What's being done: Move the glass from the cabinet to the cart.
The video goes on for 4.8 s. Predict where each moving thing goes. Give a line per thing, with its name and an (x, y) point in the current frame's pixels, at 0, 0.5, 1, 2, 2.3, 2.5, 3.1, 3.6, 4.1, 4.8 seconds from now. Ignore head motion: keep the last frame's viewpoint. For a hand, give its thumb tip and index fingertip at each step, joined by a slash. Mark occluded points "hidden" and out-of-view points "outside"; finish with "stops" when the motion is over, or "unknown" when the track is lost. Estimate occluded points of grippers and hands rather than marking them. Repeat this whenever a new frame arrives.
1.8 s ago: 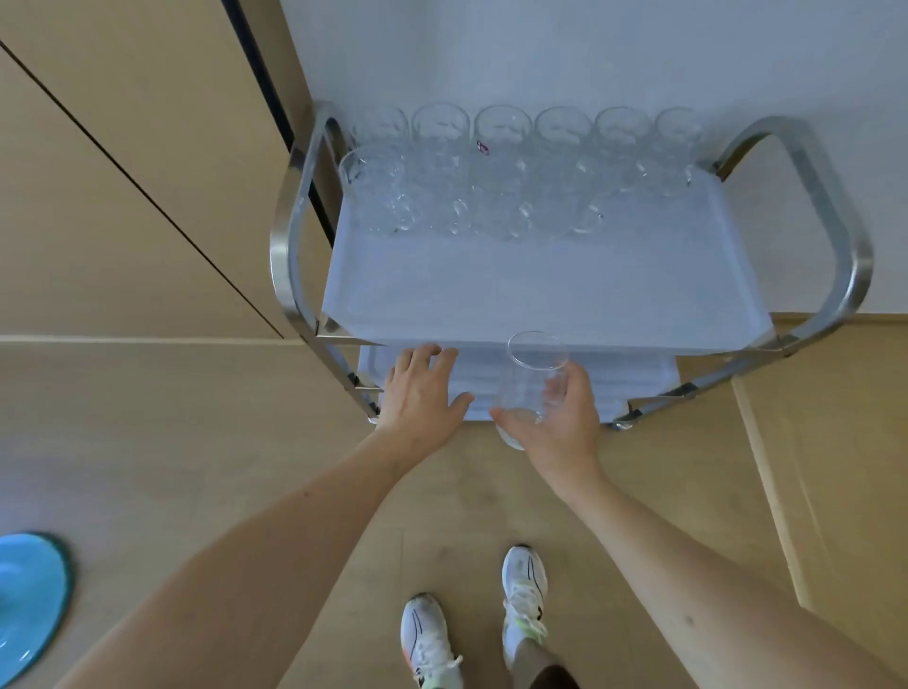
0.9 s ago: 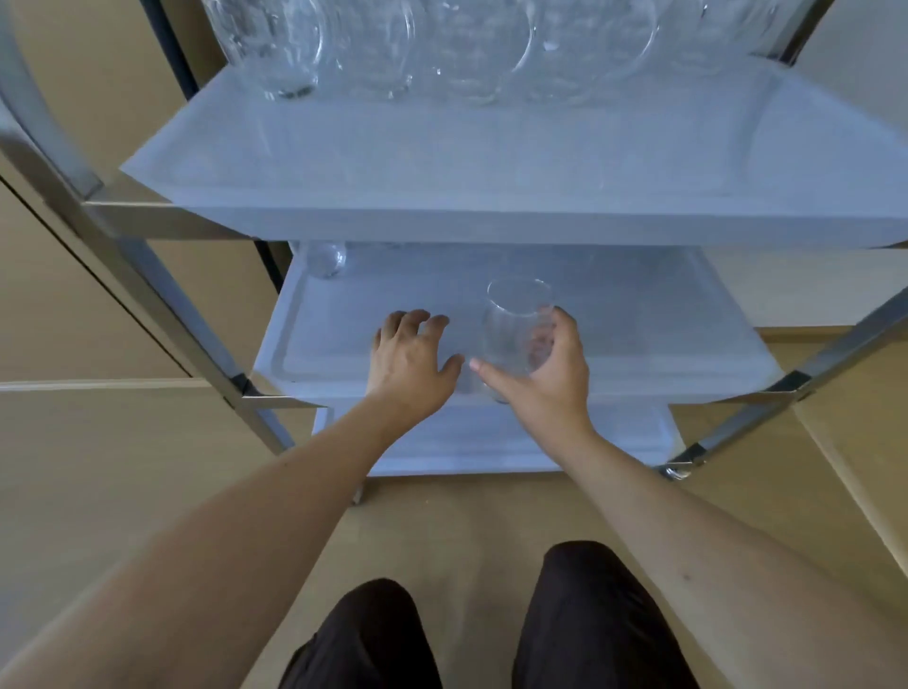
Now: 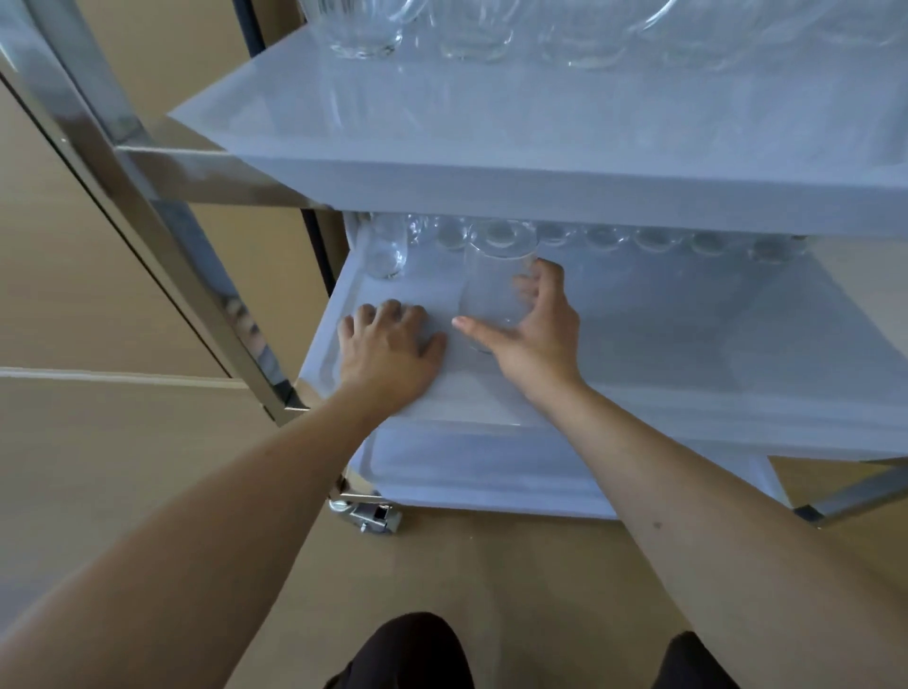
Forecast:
tall clear glass tumbler: (498, 278) (453, 242) (444, 224) hidden hidden hidden hidden hidden hidden hidden
left hand: (439, 332)/(416, 322) (436, 332)/(415, 324) (438, 330)/(417, 324) (455, 366)/(429, 343) (477, 359)/(440, 331) (510, 240)/(442, 211) unknown
right hand: (455, 319)/(520, 267) (418, 274)/(474, 231) (409, 253)/(462, 207) (483, 400)/(521, 346) (518, 396)/(565, 322) (665, 298)/(701, 215) unknown

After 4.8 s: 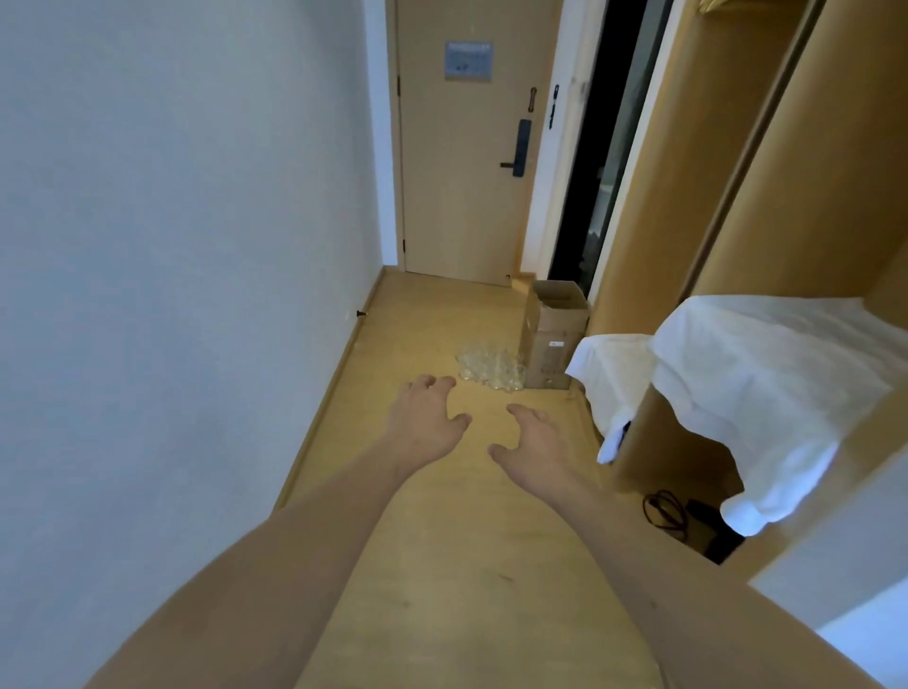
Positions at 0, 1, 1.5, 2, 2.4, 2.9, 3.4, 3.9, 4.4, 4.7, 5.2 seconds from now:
clear glass mug with handle: hidden hidden hidden hidden (467, 369) (467, 369) (467, 369) (467, 369) (467, 369) (465, 368) (457, 353)
left hand: (468, 413)/(450, 379) (497, 321)/(484, 308) (491, 299)/(482, 291) (476, 273)/(469, 270) (476, 271)/(468, 271) (480, 276)/(471, 279) (479, 311)/(471, 315) (477, 358)/(471, 363) (478, 366)/(478, 371) (478, 367)/(479, 370) (464, 350)/(466, 352)
right hand: (489, 442)/(510, 404) (517, 337)/(531, 327) (504, 315)/(517, 311) (485, 287)/(498, 286) (487, 283)/(499, 284) (491, 284)/(499, 288) (485, 322)/(492, 328) (481, 364)/(487, 371) (481, 371)/(480, 371) (482, 372)/(479, 373) (481, 352)/(477, 352)

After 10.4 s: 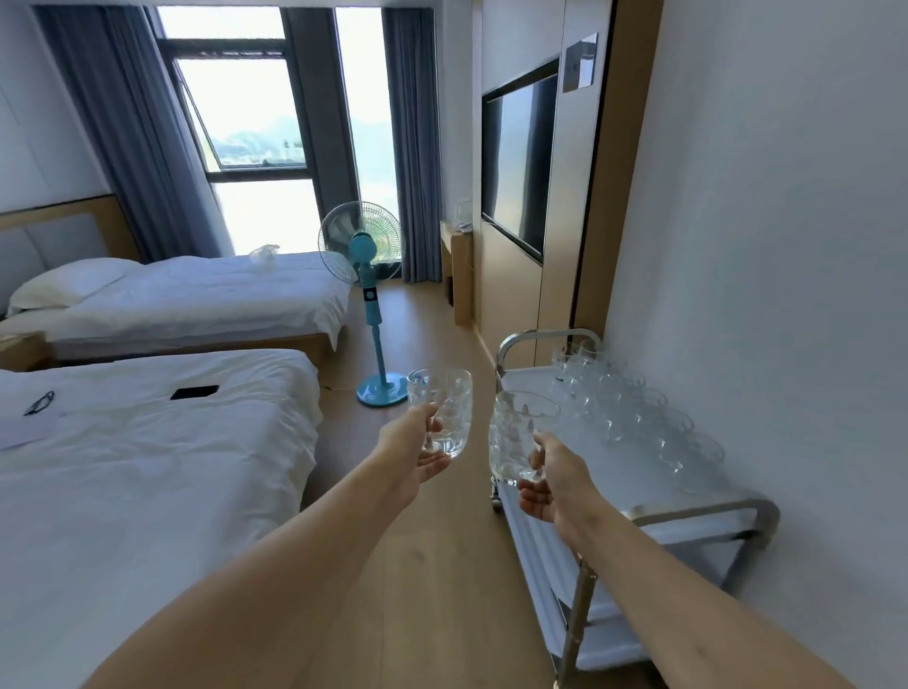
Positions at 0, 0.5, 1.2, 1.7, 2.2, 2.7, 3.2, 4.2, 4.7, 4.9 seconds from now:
clear glass mug with handle: (441, 409) (446, 387) (514, 394) (562, 410) (598, 428) (614, 429) (621, 425) (626, 409) (617, 395) hidden
clear glass mug with handle: (522, 435) (503, 399) (559, 409) (603, 427) (628, 444) (638, 449) (649, 447) (649, 434) (635, 402) (635, 402)
left hand: (436, 410)/(441, 430) (444, 389)/(447, 405) (513, 400)/(514, 411) (562, 423)/(560, 436) (587, 446)/(585, 456) (606, 455)/(606, 466) (615, 452)/(603, 460) (617, 429)/(609, 438) (684, 371)/(690, 375) (729, 375)/(744, 374)
right hand: (535, 437)/(538, 462) (516, 405)/(512, 423) (564, 420)/(559, 432) (607, 446)/(596, 454) (623, 471)/(605, 472) (629, 479)/(613, 479) (641, 477)/(624, 478) (644, 455)/(653, 476) (694, 393)/(729, 406) (733, 400)/(783, 412)

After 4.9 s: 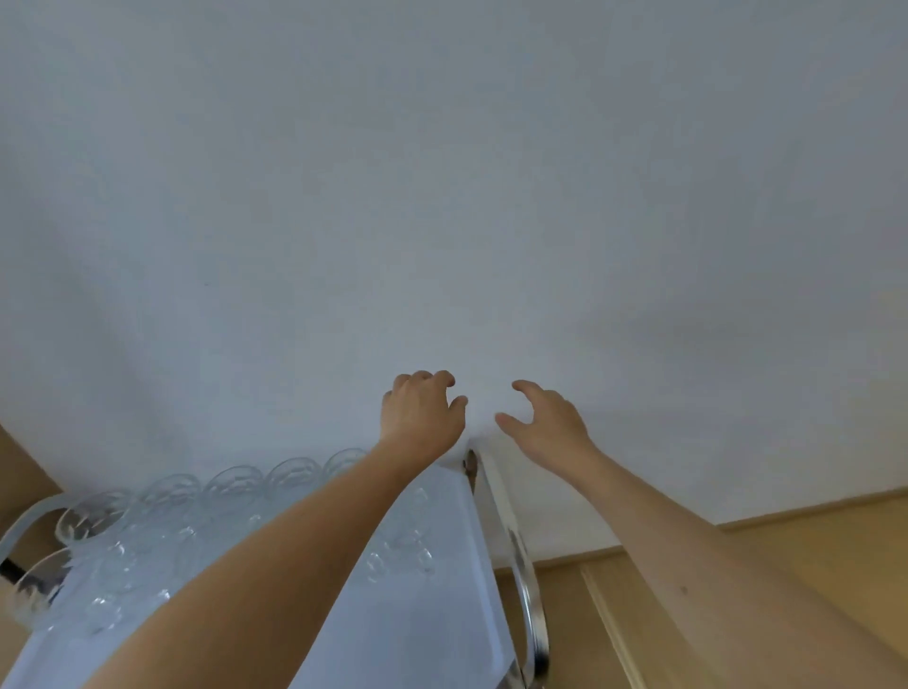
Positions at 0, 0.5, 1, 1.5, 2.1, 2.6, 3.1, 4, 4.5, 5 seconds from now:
left hand: (459, 392)/(448, 377) (713, 394)/(696, 361) outside outside outside outside outside outside outside outside
right hand: (497, 411)/(516, 383) (747, 420)/(774, 382) outside outside outside outside outside outside outside outside

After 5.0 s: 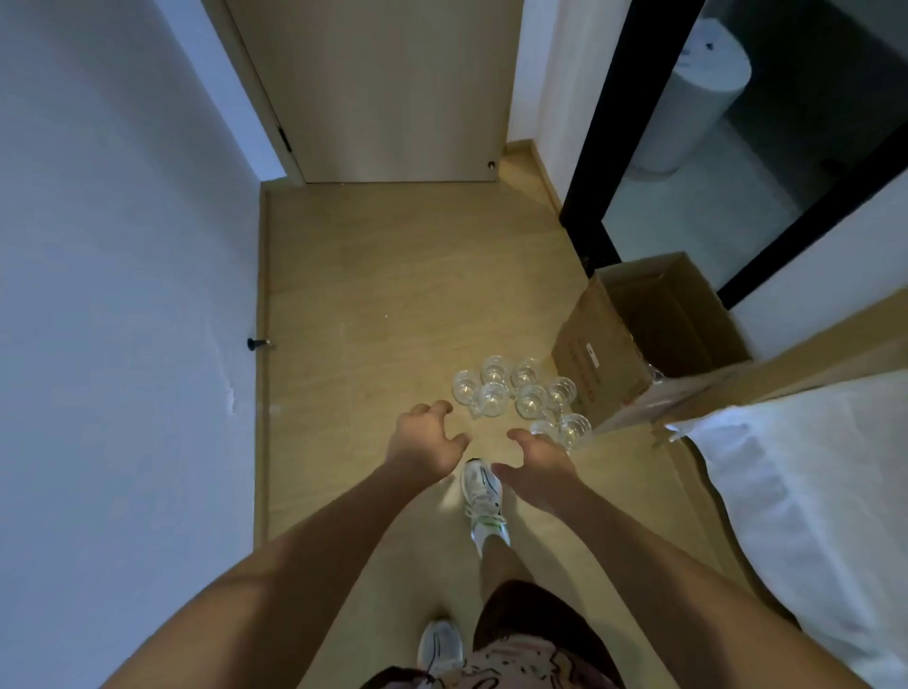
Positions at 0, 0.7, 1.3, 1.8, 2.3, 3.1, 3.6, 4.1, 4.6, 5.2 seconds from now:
clear glass mug with handle: (467, 386) (467, 386) (467, 386) (467, 386) (463, 388) (464, 347) (431, 206) outside outside outside
clear glass mug with handle: (491, 399) (491, 399) (491, 399) (491, 399) (493, 407) (514, 366) (503, 222) outside outside outside
left hand: (468, 433)/(446, 408) (482, 351)/(467, 355) (475, 401)/(466, 406) (478, 400)/(478, 401) (473, 399)/(471, 404) (470, 355)/(468, 364) (433, 209)/(431, 213) outside outside unknown
right hand: (493, 463)/(510, 431) (505, 381)/(513, 379) (481, 419)/(487, 421) (477, 406)/(475, 408) (477, 416)/(481, 420) (500, 372)/(500, 384) (490, 241)/(490, 247) outside outside outside

